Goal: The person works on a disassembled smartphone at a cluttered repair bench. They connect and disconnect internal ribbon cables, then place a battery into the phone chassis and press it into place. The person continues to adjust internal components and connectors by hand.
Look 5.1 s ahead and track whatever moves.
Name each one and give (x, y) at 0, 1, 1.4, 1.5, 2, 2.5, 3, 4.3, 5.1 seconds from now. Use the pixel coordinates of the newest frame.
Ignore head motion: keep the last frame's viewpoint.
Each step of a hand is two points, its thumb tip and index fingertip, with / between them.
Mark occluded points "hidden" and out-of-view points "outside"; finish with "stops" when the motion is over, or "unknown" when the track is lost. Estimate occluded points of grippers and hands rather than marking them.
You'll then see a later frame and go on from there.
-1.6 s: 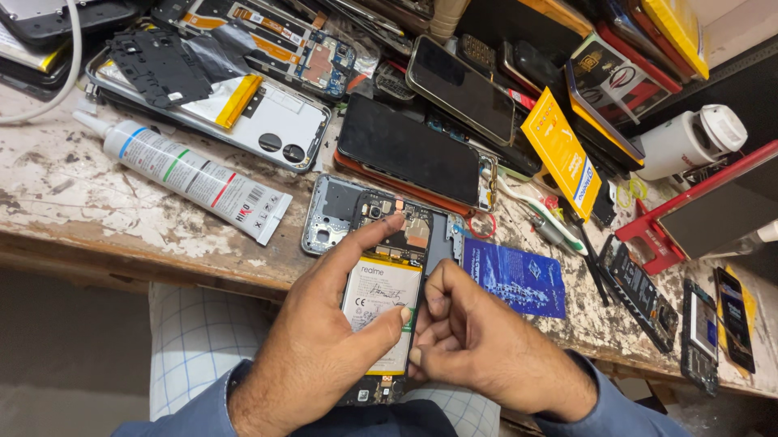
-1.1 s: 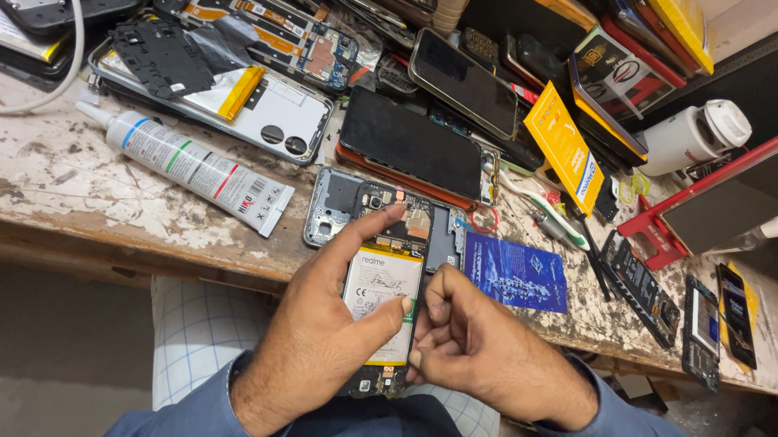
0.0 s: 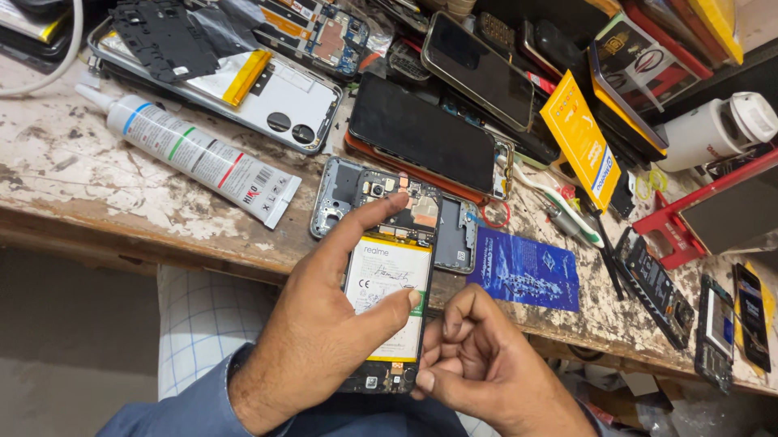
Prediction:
opened Realme phone with exposed battery: (390, 283) (390, 281) (393, 281) (397, 284) (374, 274) (397, 277) (445, 392) (432, 355) (427, 353)
left hand: (409, 300)/(406, 200) (411, 295)/(406, 199) (412, 295)/(406, 197) (414, 299)/(409, 200) (410, 282)/(351, 182) (406, 300)/(284, 182) (420, 402)/(434, 367) (433, 363)/(437, 318) (426, 360)/(426, 322)
right hand: (428, 378)/(452, 336) (431, 376)/(453, 366) (430, 373)/(454, 363) (430, 372)/(457, 352) (437, 358)/(445, 314) (469, 336)/(463, 304) (503, 352)/(480, 339) (470, 328)/(482, 316) (444, 344)/(457, 332)

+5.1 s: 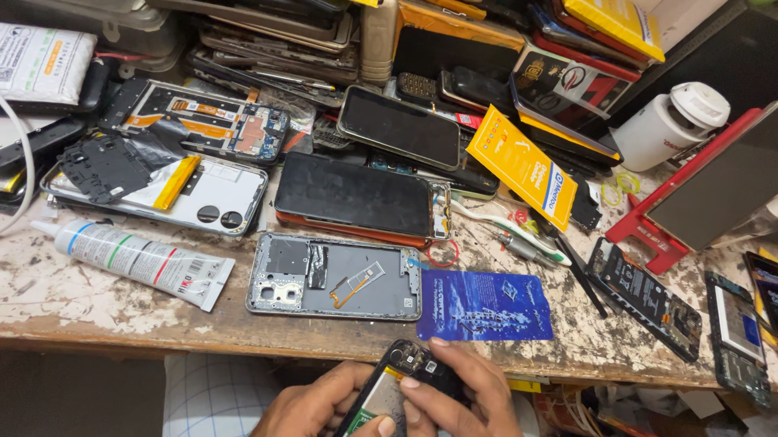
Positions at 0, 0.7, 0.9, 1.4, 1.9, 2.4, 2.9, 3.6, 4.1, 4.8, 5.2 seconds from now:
opened Realme phone with exposed battery: (384, 410) (381, 420) (380, 421) (378, 428) (375, 431) (370, 434) (375, 433) outside outside outside outside
left hand: (384, 418)/(389, 375) (357, 384)/(351, 367) (357, 387)/(350, 373) (362, 397)/(373, 384) (363, 394)/(363, 393) (360, 394)/(353, 392) (367, 396)/(365, 394) (373, 402)/(378, 396) (376, 403)/(381, 402) (382, 404)/(381, 398) (384, 402)/(381, 399)
right hand: (402, 397)/(405, 383) (395, 398)/(392, 390) (395, 401)/(393, 391) (397, 406)/(394, 399) (393, 406)/(393, 399) (386, 414)/(386, 404) (398, 404)/(385, 383) (404, 419)/(385, 396) (409, 421)/(389, 396) (427, 400)/(419, 356) (407, 402)/(397, 359)

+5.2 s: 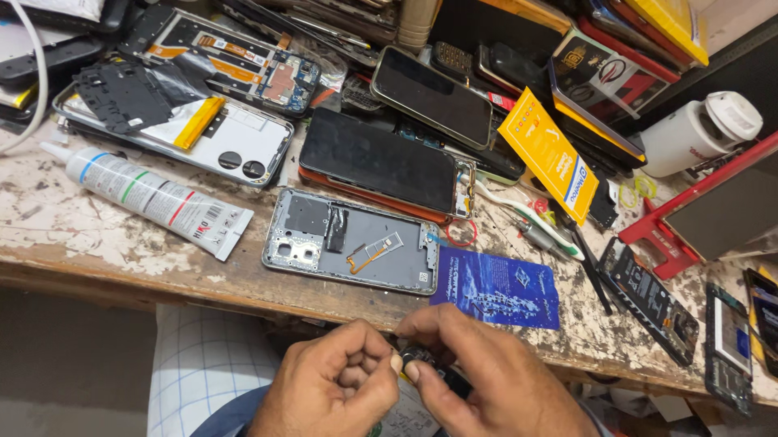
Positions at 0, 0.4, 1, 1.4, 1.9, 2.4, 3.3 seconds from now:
right hand: (419, 373)/(412, 330) (419, 373)/(425, 332) (424, 395)/(425, 336) (432, 392)/(427, 349) (418, 397)/(436, 354) (423, 393)/(432, 353) (426, 397)/(435, 342)

